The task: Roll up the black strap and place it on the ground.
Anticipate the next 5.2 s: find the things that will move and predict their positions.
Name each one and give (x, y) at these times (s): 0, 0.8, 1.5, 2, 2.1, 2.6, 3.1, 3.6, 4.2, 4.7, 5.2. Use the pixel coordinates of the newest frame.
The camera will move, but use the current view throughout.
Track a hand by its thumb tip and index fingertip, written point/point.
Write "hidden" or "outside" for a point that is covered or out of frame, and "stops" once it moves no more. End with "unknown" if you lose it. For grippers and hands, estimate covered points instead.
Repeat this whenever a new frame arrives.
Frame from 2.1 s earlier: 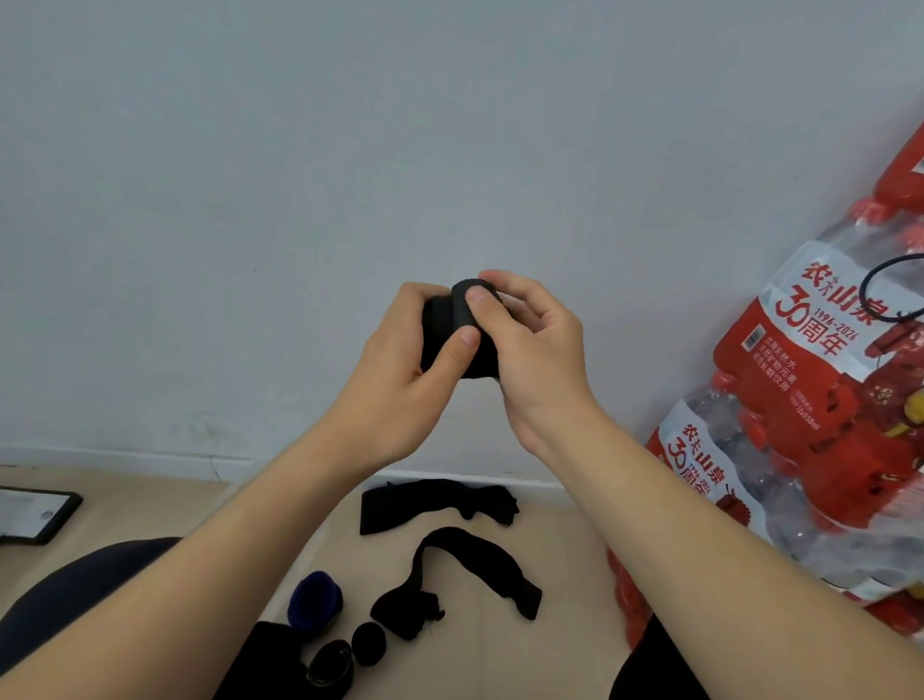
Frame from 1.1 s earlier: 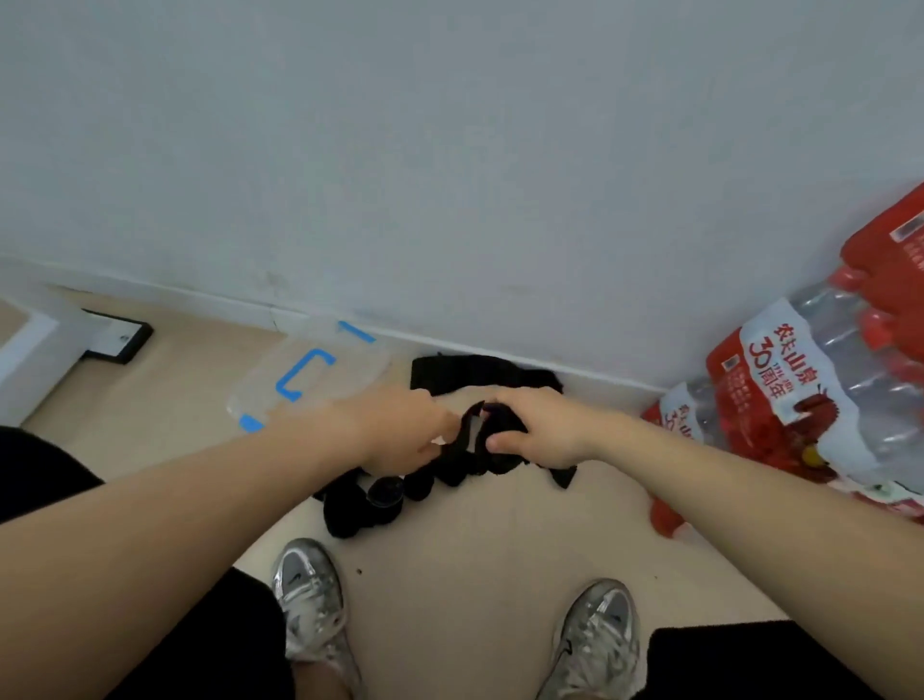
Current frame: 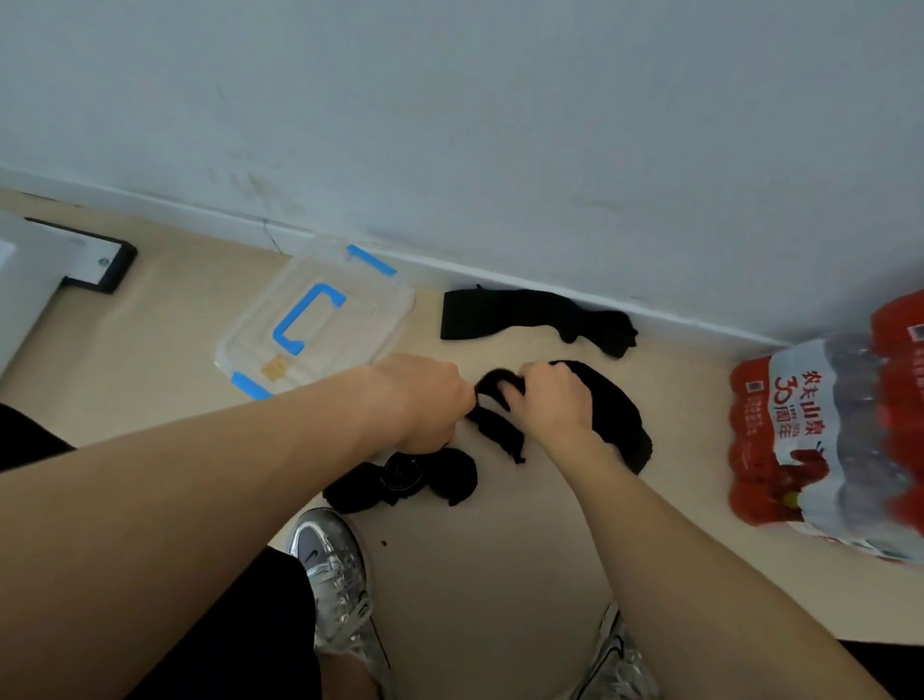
black wrist strap: (580, 378) (531, 339) (514, 366) (510, 363) (509, 362) (526, 365) (545, 348) (562, 348) (548, 306) (558, 349) (508, 387)
black wrist strap: (537, 310) (537, 310) (537, 310) (554, 318) (565, 315) (663, 226) (770, 199) (796, 283) (838, 244) outside outside
left hand: (447, 413)/(440, 412) (516, 328)/(508, 322) (482, 330)/(495, 318) (475, 325)/(480, 320) (486, 314)/(491, 307) (698, 187)/(663, 194) outside/(904, 110) outside (875, 80)/(737, 144) (725, 248)/(690, 226) (516, 414)/(497, 347)
right hand: (510, 380)/(527, 393) (527, 352)/(549, 356) (614, 352)/(646, 329) (611, 310)/(610, 317) (628, 297)/(632, 296) (695, 174)/(705, 97) outside outside outside outside outside

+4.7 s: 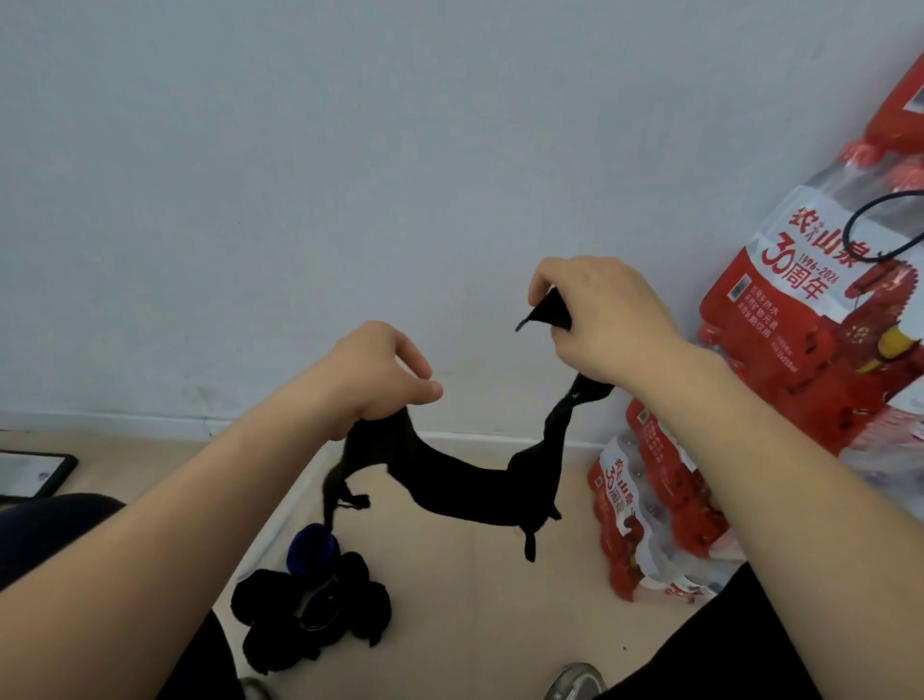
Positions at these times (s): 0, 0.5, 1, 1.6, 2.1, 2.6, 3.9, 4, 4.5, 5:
black wrist strap: (411, 462) (388, 500) (434, 433) (442, 473) (439, 429) (460, 378) (479, 406) (477, 389) (455, 433) (422, 515)
black wrist strap: (563, 411) (606, 449) (534, 444) (563, 340) (624, 471) (541, 421) (570, 430) (547, 435) (587, 476) (543, 395)
left hand: (439, 386)/(425, 379) (372, 496)/(358, 458) (493, 384)/(453, 390) (462, 429)/(420, 426) (424, 377)/(451, 378) (416, 378)/(454, 344) (466, 340)/(492, 338) (463, 340)/(491, 330) (484, 344)/(485, 371) (475, 382)/(486, 398)
right hand: (572, 318)/(539, 301) (585, 464)/(606, 402) (533, 459)/(554, 447) (554, 345)/(597, 335) (537, 398)/(533, 363) (507, 373)/(478, 348) (493, 330)/(533, 381) (507, 319)/(530, 373) (558, 392)/(573, 390) (578, 345)/(572, 366)

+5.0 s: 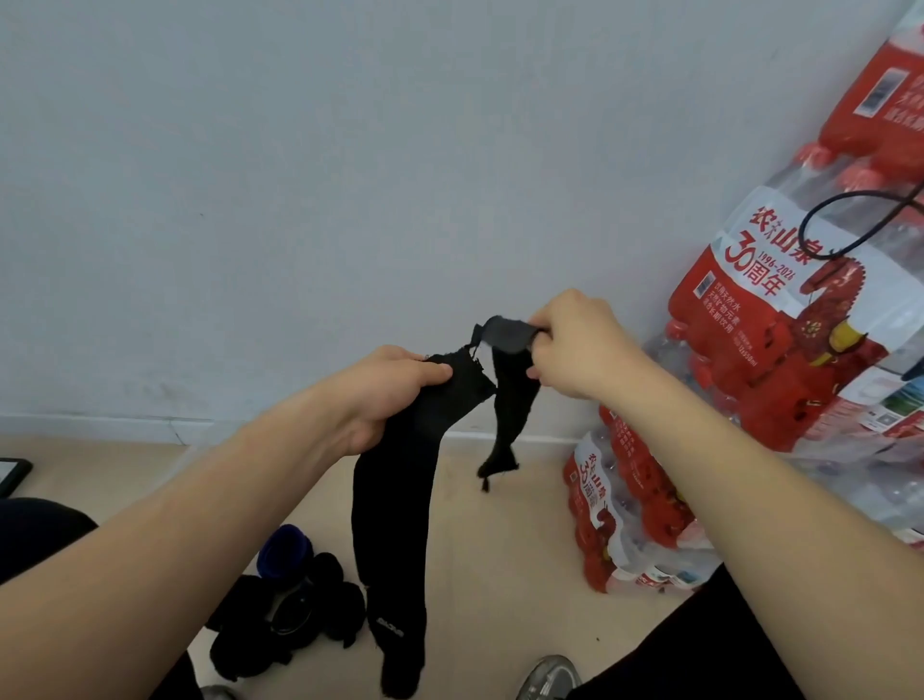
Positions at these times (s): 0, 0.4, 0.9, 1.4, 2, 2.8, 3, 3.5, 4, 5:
black wrist strap: (393, 512) (428, 457) (366, 471) (380, 479) (475, 449) (434, 518) (440, 523) outside outside outside
black wrist strap: (513, 390) (445, 406) (496, 415) (581, 497) (533, 457) (519, 343) (526, 340) (532, 500) (476, 519) (439, 496)
left hand: (446, 378)/(457, 394) (437, 345)/(461, 373) (479, 374)/(486, 395) (492, 405)/(472, 409) (461, 427)/(496, 350) (450, 430)/(465, 417) (429, 447)/(451, 441) (438, 611)/(453, 632) (420, 623)/(415, 609) (421, 445)/(422, 419)
right hand: (549, 340)/(543, 361) (482, 372)/(465, 389) (486, 375)/(467, 381) (484, 398)/(495, 431) (476, 362)/(482, 385) (513, 339)/(488, 339) (529, 323)/(505, 316) (528, 408)/(523, 398) (485, 404)/(490, 411) (446, 437)/(432, 437)

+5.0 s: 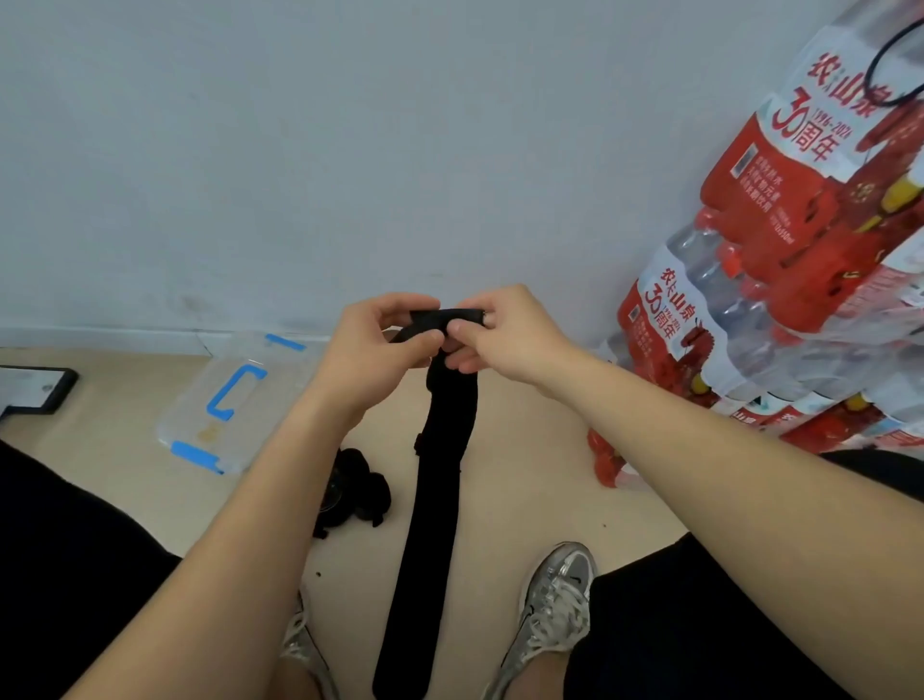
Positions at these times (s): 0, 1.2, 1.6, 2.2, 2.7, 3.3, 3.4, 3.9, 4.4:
black wrist strap: (424, 577) (424, 559) (425, 545) (420, 535) (421, 535) (420, 530) (418, 536) (415, 531) (407, 539)
black wrist strap: (453, 382) (444, 371) (440, 362) (425, 358) (436, 365) (444, 362) (432, 367) (429, 356) (429, 354)
left hand: (434, 334)/(435, 308) (442, 319)/(454, 305) (433, 316)/(441, 306) (416, 321)/(416, 297) (412, 304)/(423, 338) (425, 327)/(414, 322) (418, 337)/(407, 327) (426, 321)/(424, 335) (426, 293)/(419, 288)
right hand: (459, 327)/(446, 327) (470, 314)/(468, 310) (463, 323)/(462, 313) (448, 314)/(443, 305) (440, 319)/(450, 309) (439, 335)/(443, 334) (443, 335)/(443, 332) (454, 325)/(451, 336) (443, 308)/(459, 320)

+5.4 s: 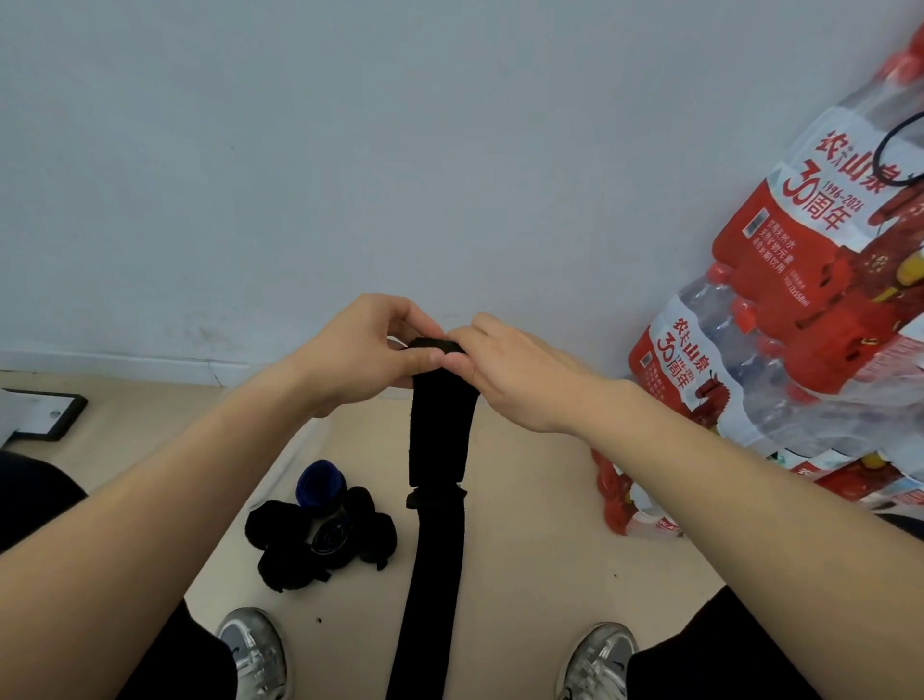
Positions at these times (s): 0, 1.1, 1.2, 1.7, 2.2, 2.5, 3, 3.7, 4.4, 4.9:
black wrist strap: (430, 595) (415, 606) (414, 604) (418, 603) (412, 604) (417, 601) (418, 599) (416, 608) (429, 588) (423, 577)
left hand: (437, 352)/(436, 345) (424, 373)/(426, 359) (421, 373)/(424, 362) (421, 383)/(436, 370) (421, 368)/(439, 350) (431, 376)/(438, 367) (420, 404)/(444, 388) (429, 388)/(434, 382) (448, 396)/(446, 398) (445, 402)/(444, 380)
right hand: (450, 360)/(459, 359) (446, 366)/(465, 376) (448, 357)/(469, 387) (441, 389)/(458, 376) (449, 368)/(467, 389) (449, 384)/(456, 380) (467, 410)/(468, 395) (465, 409)/(480, 399) (471, 398)/(482, 388) (455, 411)/(466, 390)

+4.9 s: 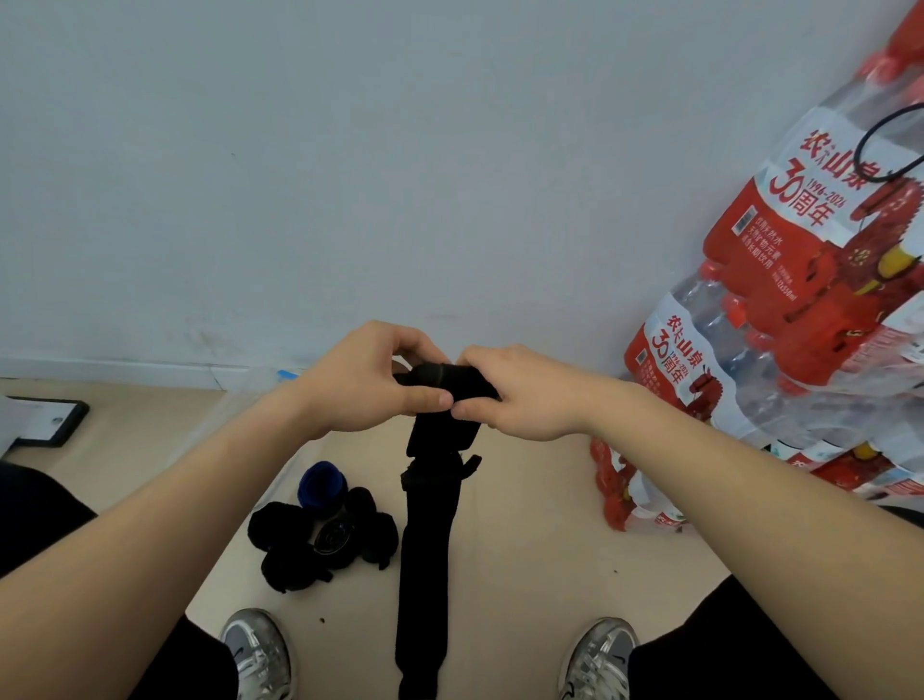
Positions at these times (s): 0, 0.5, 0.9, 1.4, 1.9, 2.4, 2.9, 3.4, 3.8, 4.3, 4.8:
black wrist strap: (424, 570) (435, 554) (422, 537) (429, 500) (429, 465) (430, 426) (438, 419) (474, 363) (496, 320) (491, 342) (463, 299)
black wrist strap: (446, 397) (451, 387) (452, 380) (444, 348) (420, 306) (428, 294) (437, 286) (493, 236) (492, 205) (515, 154) (463, 195)
left hand: (444, 399)/(442, 377) (439, 388)/(454, 382) (450, 382)/(465, 379) (428, 356)/(442, 338) (409, 315)/(420, 303) (424, 321)/(427, 287) (431, 313)/(449, 262) (444, 243)/(482, 235) (480, 229)/(492, 223) (493, 149)/(505, 151) (452, 206)/(452, 200)
right hand: (454, 408)/(464, 387) (463, 401)/(471, 368) (461, 391)/(469, 361) (464, 432)/(457, 334) (436, 384)/(433, 346) (438, 328)/(477, 303) (463, 309)/(436, 315) (479, 226)/(478, 232) (499, 218)/(501, 171) (511, 168)/(504, 142) (466, 188)/(465, 210)

